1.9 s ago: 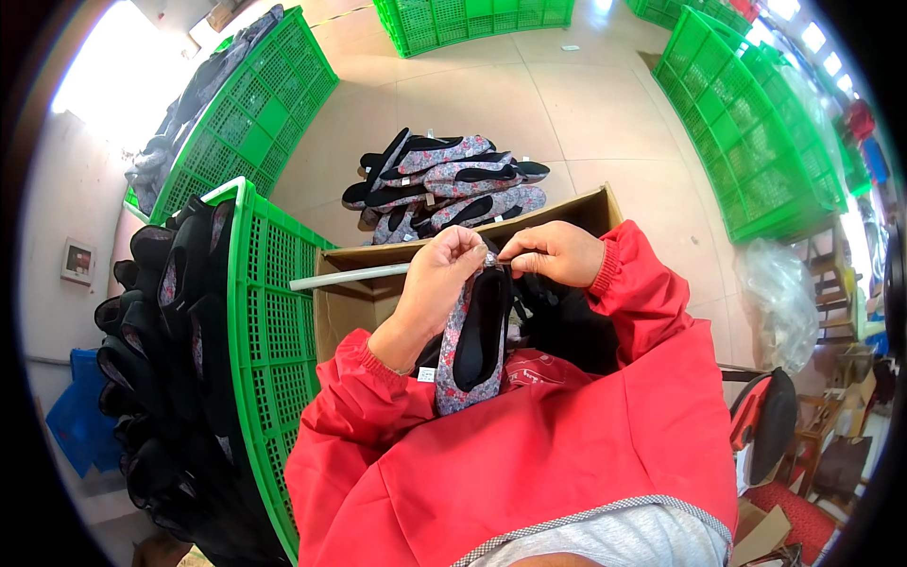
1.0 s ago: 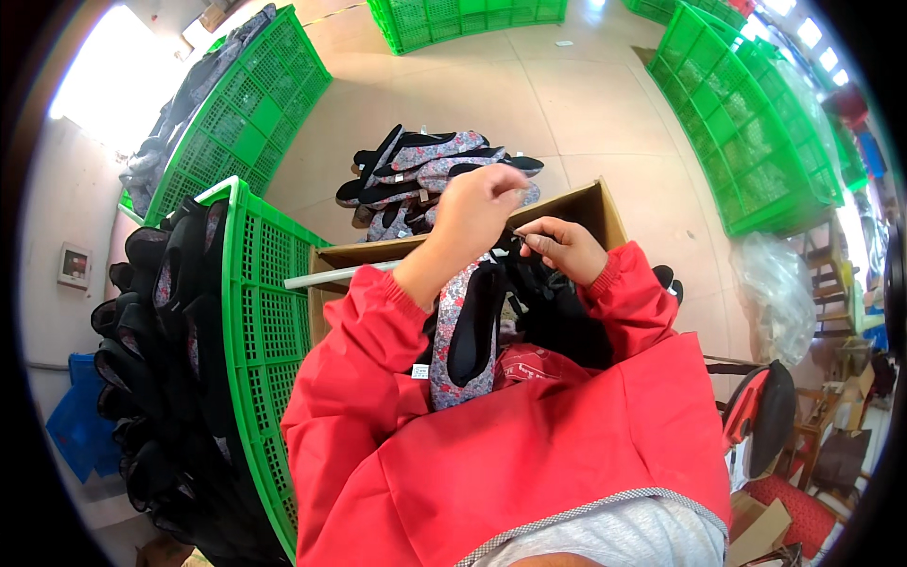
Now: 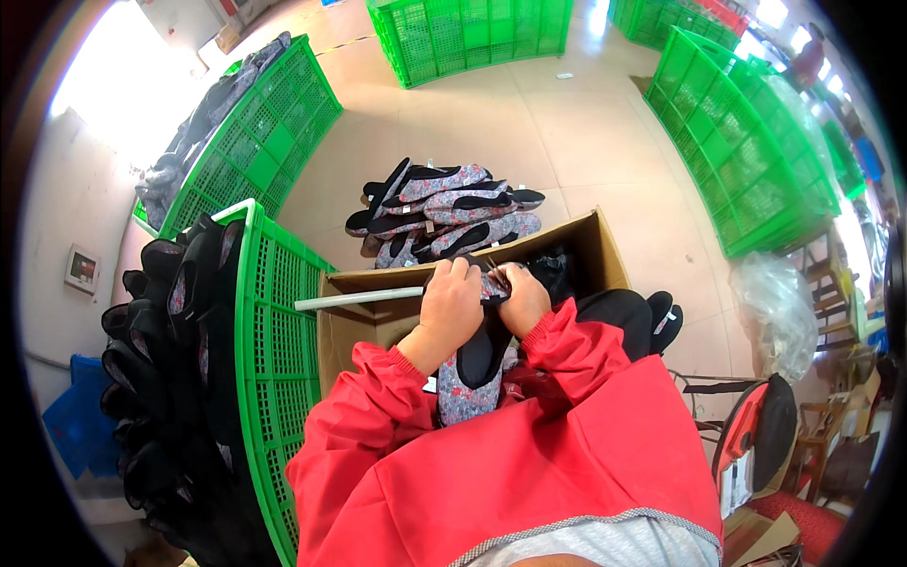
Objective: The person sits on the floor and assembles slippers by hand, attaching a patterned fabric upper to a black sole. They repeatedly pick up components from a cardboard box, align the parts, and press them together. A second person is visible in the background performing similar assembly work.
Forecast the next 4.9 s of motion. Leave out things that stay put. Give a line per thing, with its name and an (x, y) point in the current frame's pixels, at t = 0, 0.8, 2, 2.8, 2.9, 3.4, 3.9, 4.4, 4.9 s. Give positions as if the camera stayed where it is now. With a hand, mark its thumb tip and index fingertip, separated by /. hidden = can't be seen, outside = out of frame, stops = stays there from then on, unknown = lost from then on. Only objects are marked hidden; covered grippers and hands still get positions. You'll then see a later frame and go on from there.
black slipper with floral lining: (472, 352) (480, 380) (473, 378) (469, 378) (469, 379) (468, 380) (465, 373) stops
small thread snips: (499, 274) (509, 312) (511, 316) (512, 340) (512, 341) (498, 342) (500, 341) (513, 314) (494, 313)
left hand: (473, 294)/(474, 282) (466, 342)/(490, 348) (476, 320)/(454, 337) (477, 331)/(470, 317) (470, 328)/(465, 320) (464, 326)/(463, 323) (476, 297)/(475, 297) (475, 291)/(471, 290) (478, 291)/(474, 290)
right hand: (499, 290)/(498, 275) (495, 343)/(483, 321) (493, 327)/(495, 323) (490, 352)/(504, 350) (489, 351)/(502, 349) (481, 352)/(495, 349) (479, 351)/(494, 348) (517, 311)/(509, 307) (494, 326)/(496, 315)

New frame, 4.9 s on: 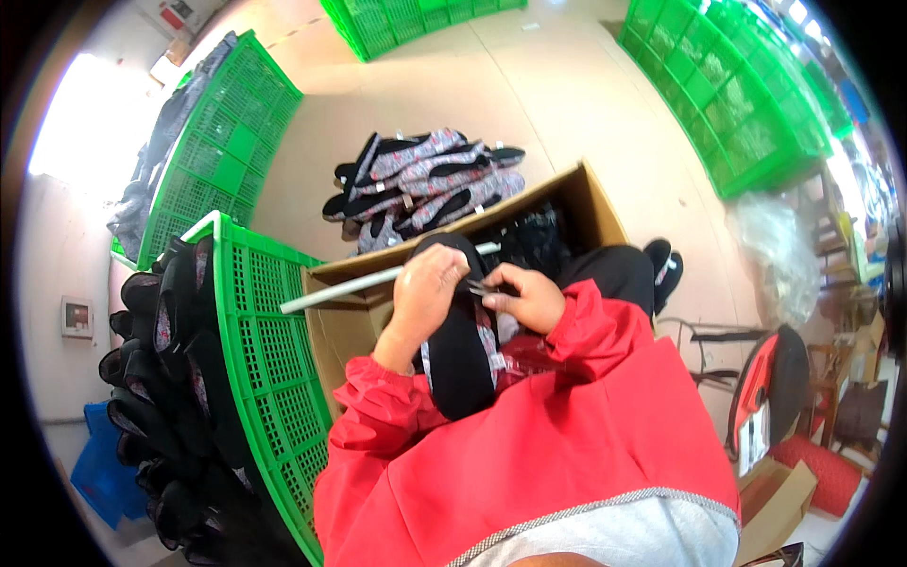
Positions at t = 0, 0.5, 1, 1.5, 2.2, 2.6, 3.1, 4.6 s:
small thread snips: (486, 288) (486, 288) (503, 293) (505, 300) (510, 299) (511, 299) (508, 309) (518, 315)
left hand: (464, 268)/(460, 267) (466, 266)/(465, 265) (470, 244)/(473, 240) (463, 279)/(461, 259) (458, 293)/(459, 280) (447, 292)/(443, 284) (432, 301)/(420, 298) (458, 389)/(430, 357)
right hand: (488, 303)/(488, 290) (487, 299)/(488, 286) (487, 307)/(492, 286) (490, 312)/(498, 294) (494, 313)/(500, 297) (496, 312)/(502, 299) (488, 325)/(499, 308) (501, 325)/(511, 314)

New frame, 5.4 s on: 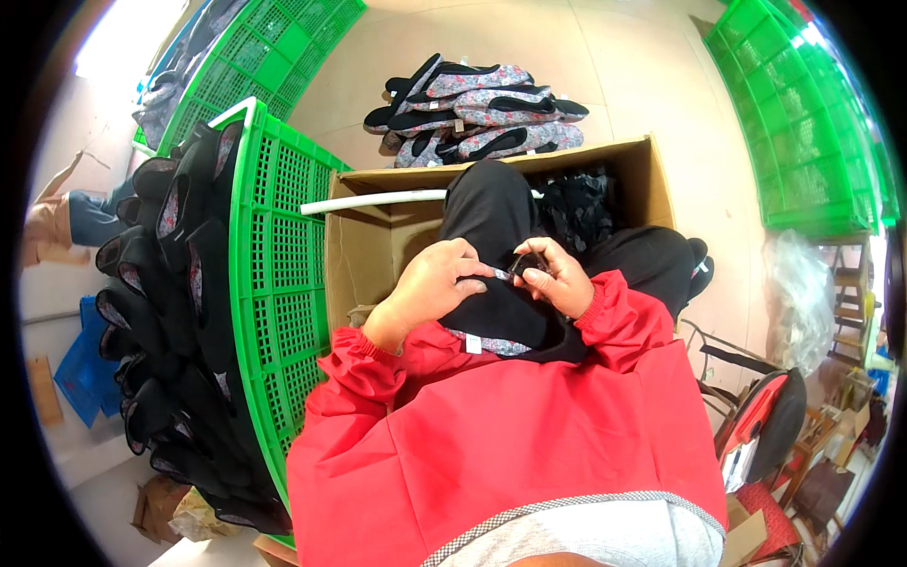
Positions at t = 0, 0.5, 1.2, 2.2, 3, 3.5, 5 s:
small thread snips: (524, 264) (522, 265) (493, 265) (485, 266) (495, 268) (502, 263) hidden
left hand: (480, 287)/(487, 273) (478, 247)/(473, 248) (479, 243)/(474, 242) (475, 243)/(472, 246) (510, 221)/(507, 219) (454, 224)/(465, 200) (462, 276)/(487, 277)
right hand: (528, 270)/(522, 253) (536, 263)/(523, 254) (494, 275)/(504, 263) (486, 274)/(493, 264) (484, 284)/(493, 262) (491, 279)/(493, 258) unknown

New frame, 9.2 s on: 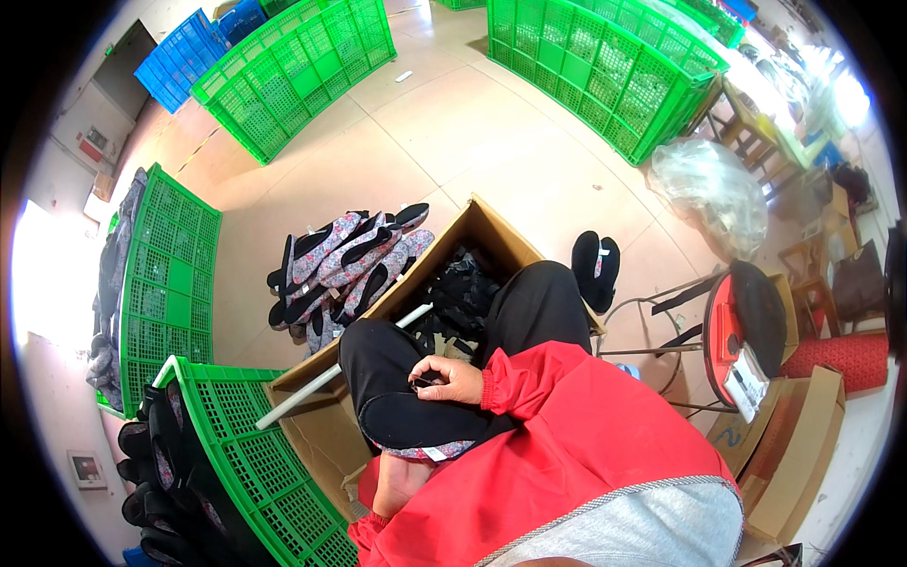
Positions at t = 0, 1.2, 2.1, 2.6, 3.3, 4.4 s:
black slipper with floral lining: (421, 425) (447, 322) (408, 377) (396, 386) (381, 383) (370, 395)
small thread snips: (427, 380) hidden (422, 386) (400, 385) (367, 343) (356, 363)
left hand: (401, 421)/(424, 405) (447, 338)/(441, 338) (381, 386)/(397, 374) (377, 387)/(373, 391) (356, 390)/(358, 388) (363, 403)/(356, 407)
right hand: (420, 395)/(413, 380) (481, 330)/(477, 301) (426, 405)/(409, 379) (407, 406)/(398, 385) (360, 376)/(367, 361) (348, 366)/(357, 357)

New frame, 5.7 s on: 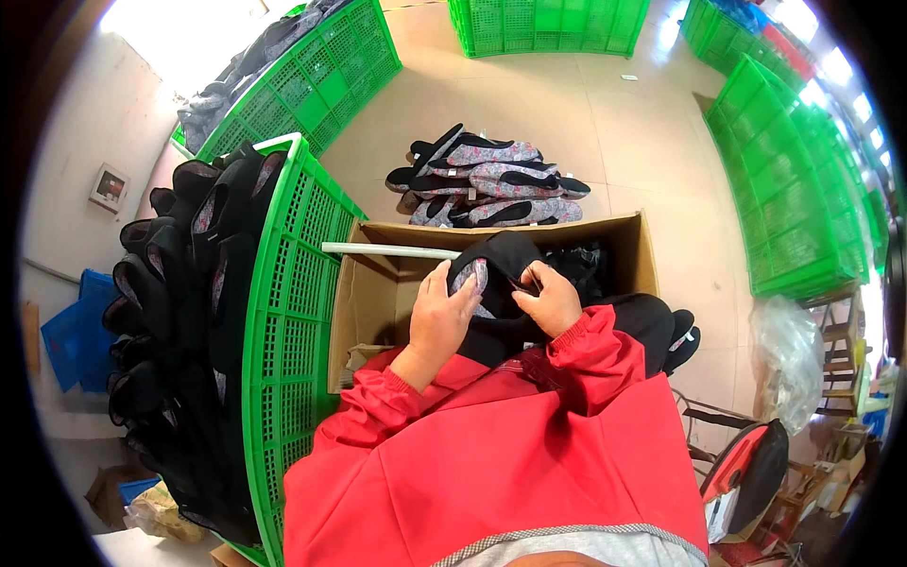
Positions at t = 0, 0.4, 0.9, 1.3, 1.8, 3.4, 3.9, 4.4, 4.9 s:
black slipper with floral lining: (489, 283) (479, 281) (473, 283) (475, 288) (460, 319) (508, 342) (417, 319) (138, 398) hidden
small thread snips: (527, 288) (508, 303) (492, 290) (522, 294) (512, 322) (601, 312) (584, 265) (567, 301) (609, 331)
left hand: (476, 304)/(474, 284) (455, 265)/(452, 265) (445, 265)/(445, 264) (410, 265)/(414, 249) (401, 265)/(420, 225) (426, 272)/(430, 275) (358, 340)/(349, 300) (146, 335)/(135, 344) (173, 292)/(164, 289)
right hand: (521, 293)/(534, 284) (505, 309)/(510, 299) (491, 304)/(493, 292) (505, 313)/(514, 301) (490, 354)/(497, 334) (590, 330)/(582, 329) (590, 252)/(579, 236) (570, 280)/(565, 276) (611, 325)/(605, 318)

